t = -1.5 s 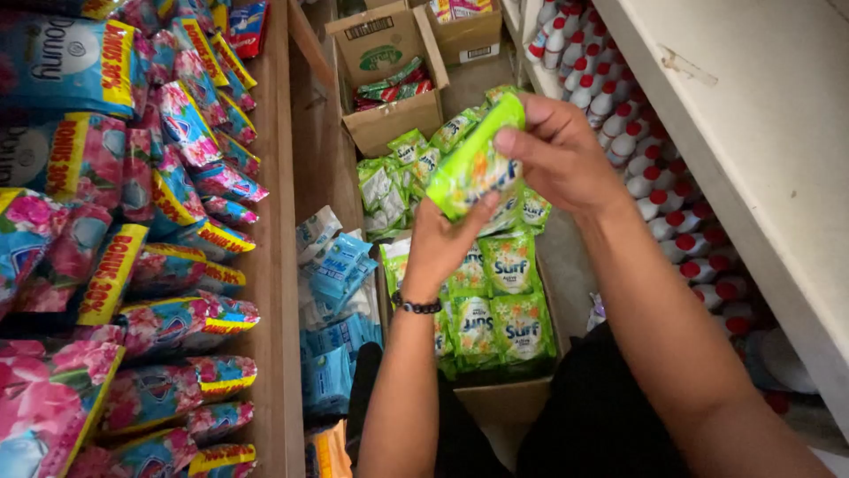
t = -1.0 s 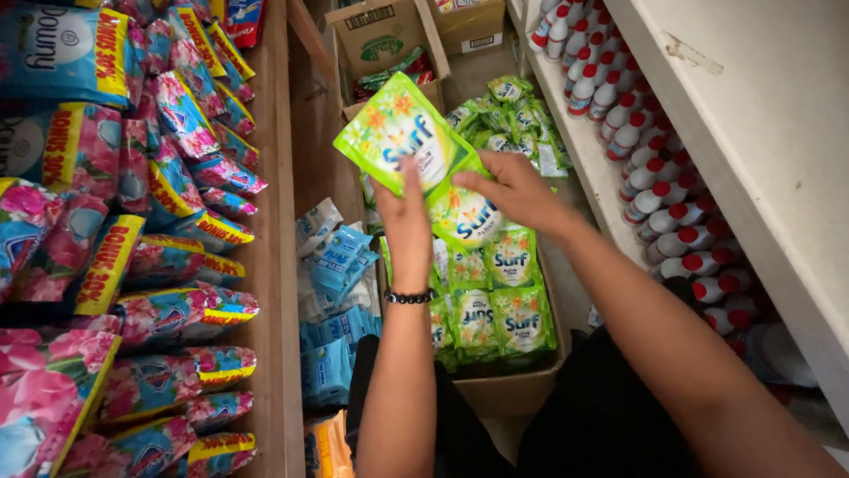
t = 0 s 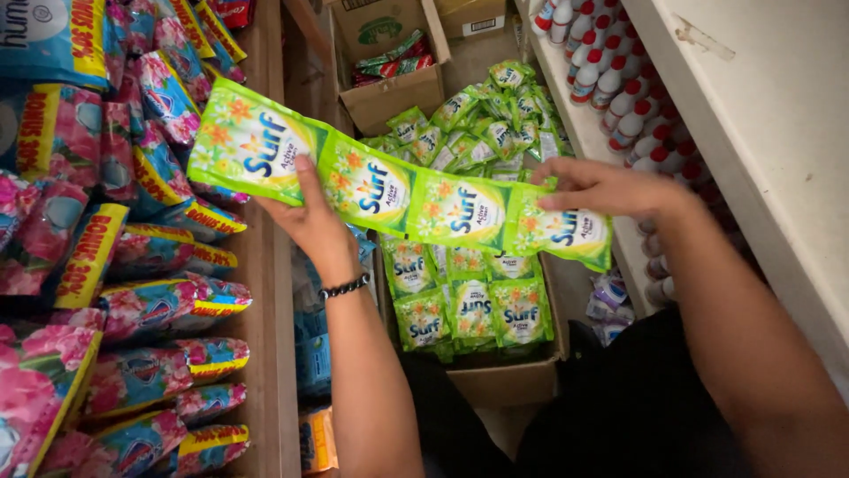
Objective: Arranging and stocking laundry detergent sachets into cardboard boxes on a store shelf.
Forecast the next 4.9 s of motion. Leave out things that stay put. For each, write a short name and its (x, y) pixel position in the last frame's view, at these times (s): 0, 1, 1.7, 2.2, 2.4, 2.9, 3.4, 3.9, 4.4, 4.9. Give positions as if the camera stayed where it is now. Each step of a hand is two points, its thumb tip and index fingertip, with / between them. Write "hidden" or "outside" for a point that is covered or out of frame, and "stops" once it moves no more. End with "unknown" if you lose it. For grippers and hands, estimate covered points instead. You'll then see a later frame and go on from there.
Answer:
green Surf sachet strip: (405, 197) (489, 175) (446, 202) (446, 268) (458, 277) (477, 325) stops
green Surf sachet strip: (522, 190) (522, 190) (522, 190) (522, 190) (522, 190) (522, 190) (522, 190) (522, 190) (507, 184) (540, 56)
left hand: (302, 163)/(256, 156) (482, 207)/(463, 161) (432, 189)/(482, 199) (431, 230)/(443, 227) (434, 253)/(413, 235) (443, 236)/(431, 210) (494, 221)/(491, 211) (514, 287)/(508, 290) (510, 253)/(500, 257) (525, 203)/(476, 160)
right hand: (544, 207)/(531, 194) (481, 140)/(517, 105) (469, 204)/(470, 173) (466, 344)/(461, 336) (477, 342)/(469, 335) (482, 314)/(468, 295) (522, 222)/(520, 221) (526, 253)/(515, 245) (512, 232)/(515, 222) (502, 84)/(510, 92)

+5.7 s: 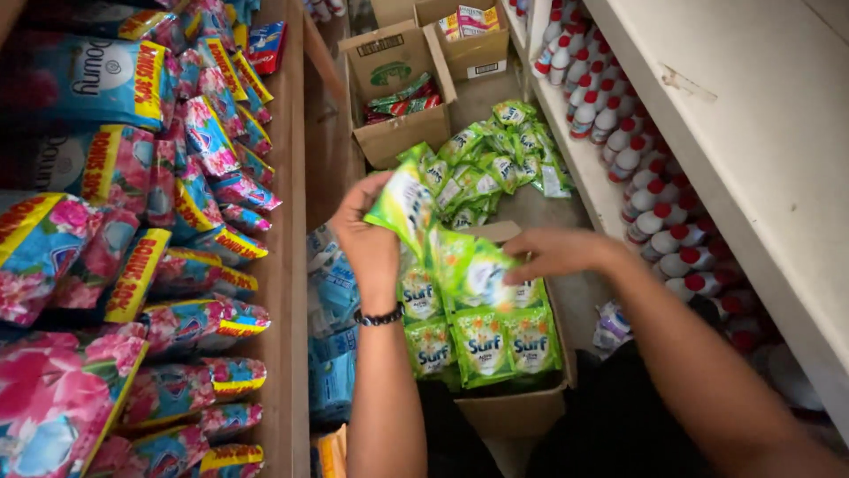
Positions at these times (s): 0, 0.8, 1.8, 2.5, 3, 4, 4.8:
green Surf sachet strip: (438, 239) (462, 199) (446, 187) (391, 216) (429, 222) (454, 208) (412, 298)
left hand: (398, 198)/(390, 177) (434, 191)/(445, 164) (456, 184)/(454, 174) (319, 184)/(318, 164) (372, 176)/(367, 163) (417, 194)/(468, 207) (404, 272)/(394, 264)
right hand: (510, 282)/(511, 278) (497, 169)/(481, 159) (475, 177)/(490, 139) (504, 286)/(501, 281) (543, 215)/(512, 202) (478, 200)/(480, 171) (445, 360)/(427, 327)

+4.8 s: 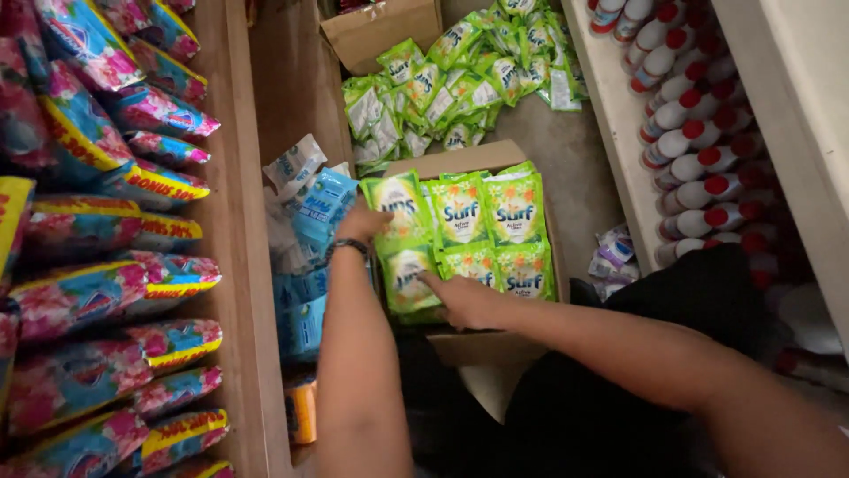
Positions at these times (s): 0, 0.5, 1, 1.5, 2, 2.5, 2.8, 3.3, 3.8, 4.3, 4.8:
green Surf sachet strip: (459, 133) (459, 133) (459, 133) (459, 133) (459, 133) (484, 136) (494, 101) outside outside hidden (605, 266)
left hand: (392, 212)/(380, 202) (404, 175)/(360, 143) (465, 156)/(448, 151) (475, 171)/(464, 170) (460, 169)/(461, 147) (459, 156)/(457, 162) (485, 119)/(481, 120) outside outside (499, 295)/(505, 88) (493, 159)/(466, 110)
right hand: (441, 316)/(420, 279) (432, 273)/(419, 258) (510, 142)/(507, 140) (498, 172)/(498, 164) (486, 182)/(477, 163) (476, 187)/(480, 166) (476, 152)/(481, 138) (515, 52)/outside (663, 41)/(626, 7) (593, 85)/(551, 75) (514, 39)/(500, 50)

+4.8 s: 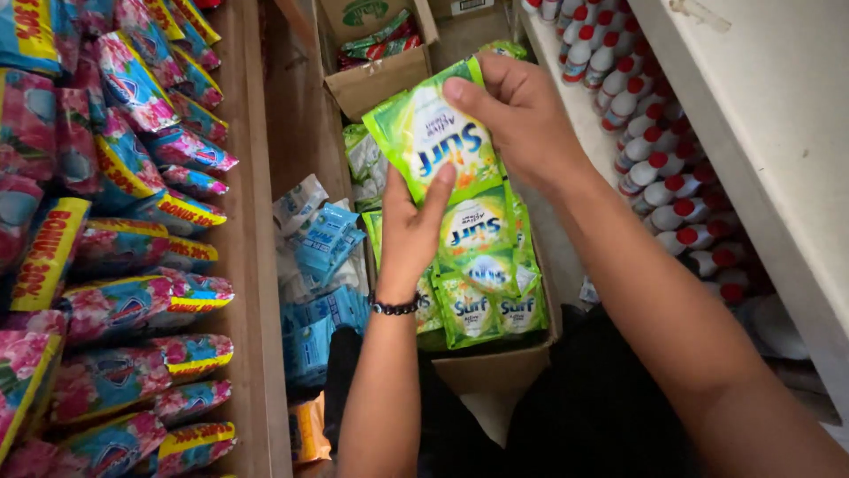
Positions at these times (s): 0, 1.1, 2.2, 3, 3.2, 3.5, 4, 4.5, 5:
green Surf sachet strip: (467, 305) (467, 305) (467, 305) (467, 305) (467, 305) (467, 305) (467, 305) (456, 281) (454, 285)
green Surf sachet strip: (422, 295) (422, 295) (422, 295) (422, 295) (422, 295) (422, 295) (422, 295) (418, 265) (403, 274)
green Surf sachet strip: (458, 179) (372, 196) (459, 163) (465, 236) (480, 254) (496, 266) (500, 257) (505, 277) (506, 281)
left hand: (449, 169)/(430, 138) (245, 179)/(209, 171) (446, 182)/(428, 146) (439, 195)/(448, 191) (466, 228)/(452, 220) (464, 233)/(436, 205) (438, 349)/(435, 357) (443, 352)/(435, 353) (450, 339)/(453, 337)
right hand: (451, 90)/(445, 98) (502, 227)/(498, 221) (469, 138)/(492, 86) (502, 295)/(479, 284) (508, 306)/(483, 299) (512, 324)/(497, 311) (533, 207)/(539, 204) (524, 250)/(528, 243) (539, 250)/(537, 248)

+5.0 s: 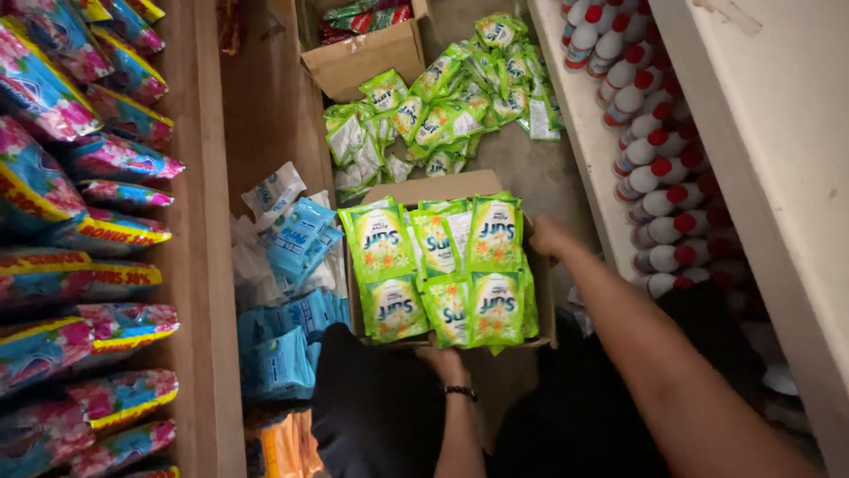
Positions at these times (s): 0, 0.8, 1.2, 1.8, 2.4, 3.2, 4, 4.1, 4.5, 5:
green Surf sachet strip: (442, 275) (480, 233) (478, 227) (494, 219) stops
green Surf sachet strip: (385, 274) (423, 232) (424, 228) (433, 220) stops
green Surf sachet strip: (496, 271) (540, 229) (529, 217) (558, 209) stops
cardboard box of Surf sachets: (447, 270) (473, 234) (471, 231) (481, 231) stops
small white bottle with red cap: hidden hidden hidden hidden hidden (573, 315) (591, 322) (593, 323) (623, 319) (671, 322)
left hand: (433, 327)/(436, 324) (470, 296)/(444, 296) (460, 291)/(437, 306) (583, 392)/(573, 325) (621, 454)/(597, 442) (519, 297)/(522, 289) (562, 349)/(568, 347) (572, 333)/(579, 335) (583, 319)/(595, 334) (614, 328)/(626, 317)
right hand: (534, 242)/(532, 239) (559, 194)/(564, 189) (539, 167)/(560, 156) (526, 227)/(529, 204) (513, 214)/(517, 186) (566, 327)/(566, 329) (575, 331)/(578, 318) (587, 333)/(595, 315) (603, 328)/(626, 302) (667, 328)/(680, 310)

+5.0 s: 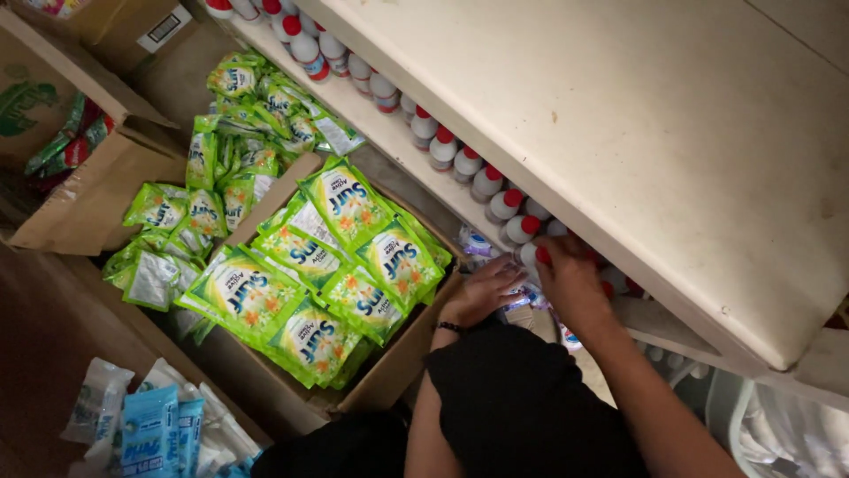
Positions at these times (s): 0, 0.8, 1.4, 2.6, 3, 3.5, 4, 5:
green Surf sachet strip: (154, 279) (154, 279) (154, 279) (154, 279) (154, 279) (217, 310) (166, 278) hidden
small white bottle with red cap: (536, 258) (538, 234) hidden hidden hidden hidden hidden hidden
left hand: (509, 277)/(516, 256) (498, 277)/(507, 262) outside/(386, 466) (317, 259)/(272, 248) (209, 276)/(210, 281) (266, 314)/(268, 322) (186, 263)/(177, 261) (14, 437)/(7, 397)
right hand: (538, 261)/(538, 240) (528, 259)/(538, 234) outside (340, 263)/(330, 198) (274, 225)/(262, 202) (288, 295)/(281, 296) (245, 263)/(211, 225) unknown

